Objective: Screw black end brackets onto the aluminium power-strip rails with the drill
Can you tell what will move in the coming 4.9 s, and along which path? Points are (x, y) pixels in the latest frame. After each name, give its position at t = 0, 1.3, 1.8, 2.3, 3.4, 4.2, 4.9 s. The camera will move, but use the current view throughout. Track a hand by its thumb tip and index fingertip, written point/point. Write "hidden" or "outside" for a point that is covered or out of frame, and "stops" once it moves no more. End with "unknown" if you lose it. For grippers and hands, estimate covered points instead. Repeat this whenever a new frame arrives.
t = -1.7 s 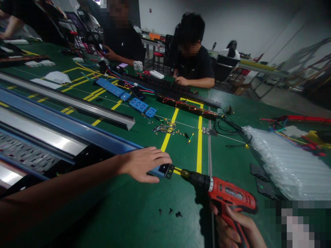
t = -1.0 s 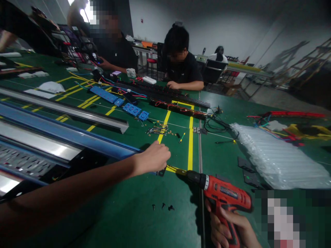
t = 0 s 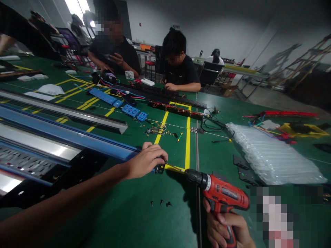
red cordless drill: (221, 192) (220, 192) (224, 193) (222, 192) (217, 189) (211, 183) (211, 182)
long blue aluminium rail with black end bracket: (79, 137) (78, 138) (79, 137) (84, 138) (86, 138) (90, 137) (90, 137)
left hand: (164, 158)/(165, 161) (161, 162)/(163, 165) (156, 182)/(163, 142) (157, 174)/(161, 160) (154, 172)/(160, 159) stops
right hand: (218, 216)/(208, 211) (219, 222)/(210, 214) (223, 221)/(211, 212) (221, 221)/(208, 212) (215, 211)/(205, 200) (208, 205)/(200, 197) (209, 204)/(202, 196)

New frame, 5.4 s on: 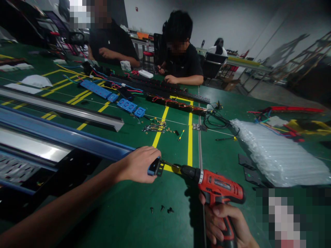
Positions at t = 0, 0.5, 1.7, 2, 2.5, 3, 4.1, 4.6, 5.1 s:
red cordless drill: (216, 187) (215, 182) (214, 179) (214, 179) (215, 180) (216, 180) (218, 183) (215, 180) (213, 179)
long blue aluminium rail with black end bracket: (77, 138) (69, 137) (66, 135) (66, 135) (65, 135) (63, 135) (66, 133) stops
left hand: (155, 174)/(158, 162) (155, 174)/(156, 164) (156, 175)/(164, 157) (156, 175)/(164, 158) (156, 174)/(165, 158) (157, 179)/(165, 155) (154, 179)/(152, 158) (155, 176)/(154, 158) (155, 174)/(156, 160)
right hand: (214, 211)/(205, 201) (214, 190)/(205, 196) (211, 190)/(202, 193) (214, 191)/(208, 197) (213, 192)/(207, 199) (210, 198)/(199, 192) (209, 204)/(205, 202) (209, 200)/(203, 196) (209, 194)/(203, 194)

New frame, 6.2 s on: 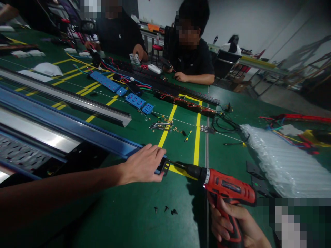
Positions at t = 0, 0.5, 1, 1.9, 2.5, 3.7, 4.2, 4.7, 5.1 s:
red cordless drill: (225, 188) (225, 195) (224, 191) (223, 189) (220, 189) (223, 187) (222, 189) stops
long blue aluminium rail with black end bracket: (81, 128) (78, 129) (74, 129) (66, 126) (67, 127) (68, 127) (68, 128) (69, 126) (71, 125)
left hand: (162, 172)/(163, 157) (162, 172)/(165, 156) (163, 172)/(164, 154) (164, 172)/(165, 154) (164, 172)/(165, 154) (164, 172)/(166, 153) (164, 172)/(166, 155) (160, 179)/(170, 169) (158, 176)/(162, 167)
right hand: (221, 202)/(215, 209) (216, 208)/(211, 212) (218, 202)/(206, 202) (215, 206)/(206, 202) (218, 200)/(213, 204) (221, 199)/(228, 221) (220, 197)/(212, 207) (227, 213)/(210, 200) (225, 211)/(209, 198)

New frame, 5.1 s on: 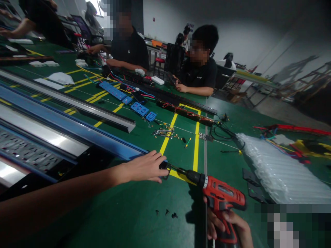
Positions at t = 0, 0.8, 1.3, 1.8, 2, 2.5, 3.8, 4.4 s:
long blue aluminium rail with black end bracket: (85, 130) (93, 134) (93, 133) (89, 135) (89, 137) (89, 137) (83, 132) (82, 132)
left hand: (160, 180)/(164, 172) (165, 175)/(167, 166) (163, 174)/(168, 170) (157, 176)/(168, 177) (161, 181)/(169, 166) (165, 181)/(174, 165) (164, 176)/(167, 164) (163, 176)/(167, 164)
right hand: (222, 213)/(207, 202) (215, 208)/(204, 198) (218, 212)/(208, 204) (219, 217)/(204, 206) (219, 218)/(208, 211) (218, 218)/(209, 212) (220, 211)/(216, 216) (218, 211)/(213, 213)

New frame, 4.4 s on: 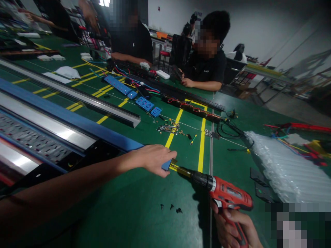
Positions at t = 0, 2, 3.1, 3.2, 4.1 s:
red cordless drill: (227, 195) hidden (230, 200) (226, 196) (246, 221)
long blue aluminium rail with black end bracket: (89, 126) (93, 125) (75, 119) (74, 119) (67, 117)
left hand: (169, 172)/(172, 160) (167, 173)/(171, 161) (166, 173)/(173, 158) (166, 172)/(172, 158) (161, 161)/(161, 151)

